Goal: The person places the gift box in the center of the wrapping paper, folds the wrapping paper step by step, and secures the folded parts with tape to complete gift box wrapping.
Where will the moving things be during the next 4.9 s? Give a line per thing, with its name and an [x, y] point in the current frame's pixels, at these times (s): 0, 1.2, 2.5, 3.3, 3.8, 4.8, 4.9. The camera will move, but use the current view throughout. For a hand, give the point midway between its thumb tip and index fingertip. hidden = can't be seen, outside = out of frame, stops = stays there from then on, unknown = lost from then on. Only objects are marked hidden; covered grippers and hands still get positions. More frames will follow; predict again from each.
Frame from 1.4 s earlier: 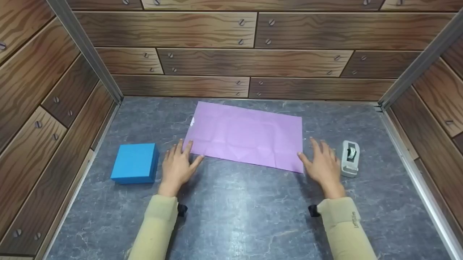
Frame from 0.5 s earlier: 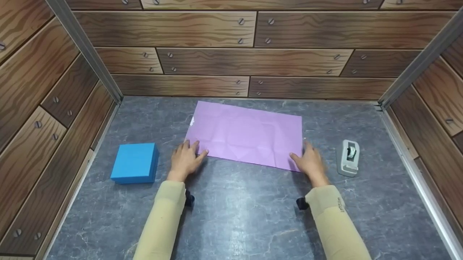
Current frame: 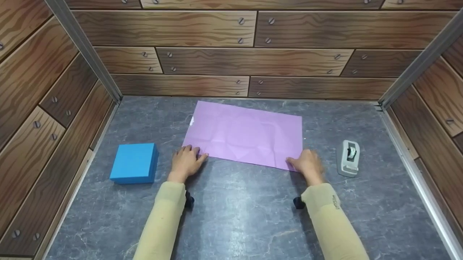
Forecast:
purple wrapping paper: [245, 135] [244, 136] [245, 139] [248, 153] [249, 166] stops
left hand: [211, 155] [209, 158] [194, 163] [193, 170] [194, 187] [213, 173] [213, 174]
right hand: [300, 161] [296, 161] [307, 160] [316, 173] [319, 188] [291, 173] [291, 174]

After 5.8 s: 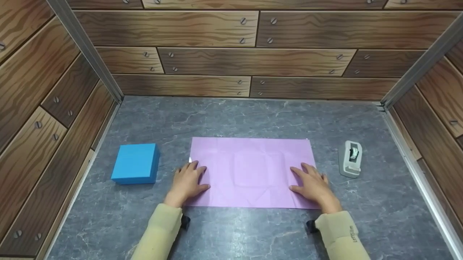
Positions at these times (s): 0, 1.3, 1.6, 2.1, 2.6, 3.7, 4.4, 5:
blue gift box: [136, 163] [136, 163] [136, 163] [136, 163] [137, 163] [158, 164] [163, 164] [187, 155]
left hand: [215, 179] [169, 155] [149, 155] [126, 160] [128, 164] [149, 163] [155, 164] [179, 155]
right hand: [296, 179] [252, 170] [240, 168] [219, 171] [208, 173] [193, 178] [190, 178] [213, 160]

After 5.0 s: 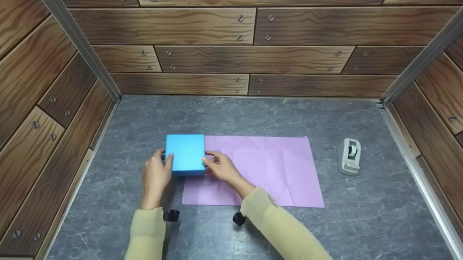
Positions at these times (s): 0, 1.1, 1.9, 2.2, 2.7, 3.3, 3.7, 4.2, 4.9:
blue gift box: [185, 154] [217, 156] [244, 161] [250, 162] [252, 163] [251, 163] [250, 161] [248, 155] [248, 155]
left hand: [177, 154] [207, 158] [234, 162] [240, 163] [241, 165] [232, 177] [230, 176] [227, 169] [237, 161]
right hand: [211, 158] [242, 162] [267, 166] [274, 167] [275, 168] [284, 177] [282, 176] [280, 168] [271, 160]

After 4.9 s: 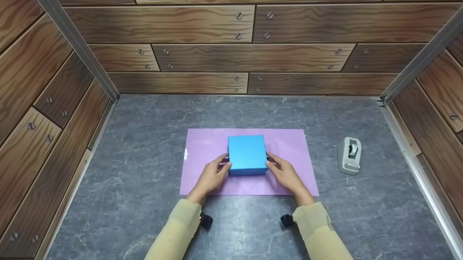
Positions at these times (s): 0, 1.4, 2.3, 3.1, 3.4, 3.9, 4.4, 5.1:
left hand: [237, 160] [232, 161] [219, 177] [219, 176] [220, 177] [219, 174] [225, 163] [254, 152]
right hand: [271, 159] [277, 161] [312, 181] [309, 186] [310, 179] [310, 172] [293, 167] [269, 166]

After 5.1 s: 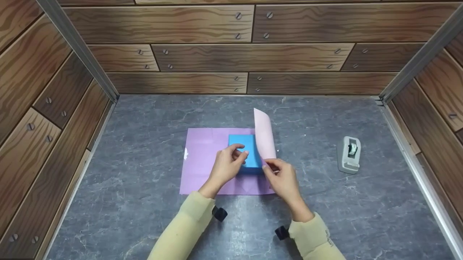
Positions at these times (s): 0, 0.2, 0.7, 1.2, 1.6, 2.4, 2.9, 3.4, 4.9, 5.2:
left hand: [253, 152] [255, 151] [250, 150] [243, 150] [242, 152] [241, 152] [241, 152] [243, 153] [206, 161] [194, 165]
right hand: [269, 166] [265, 167] [259, 167] [270, 155] [267, 153] stops

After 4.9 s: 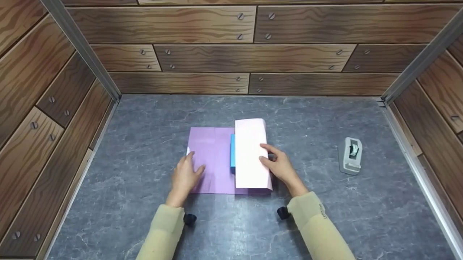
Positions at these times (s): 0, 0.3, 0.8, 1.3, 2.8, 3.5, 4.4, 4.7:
left hand: [207, 161] [195, 165] [197, 176] [199, 177] [201, 161] [227, 153] [249, 154] [252, 158]

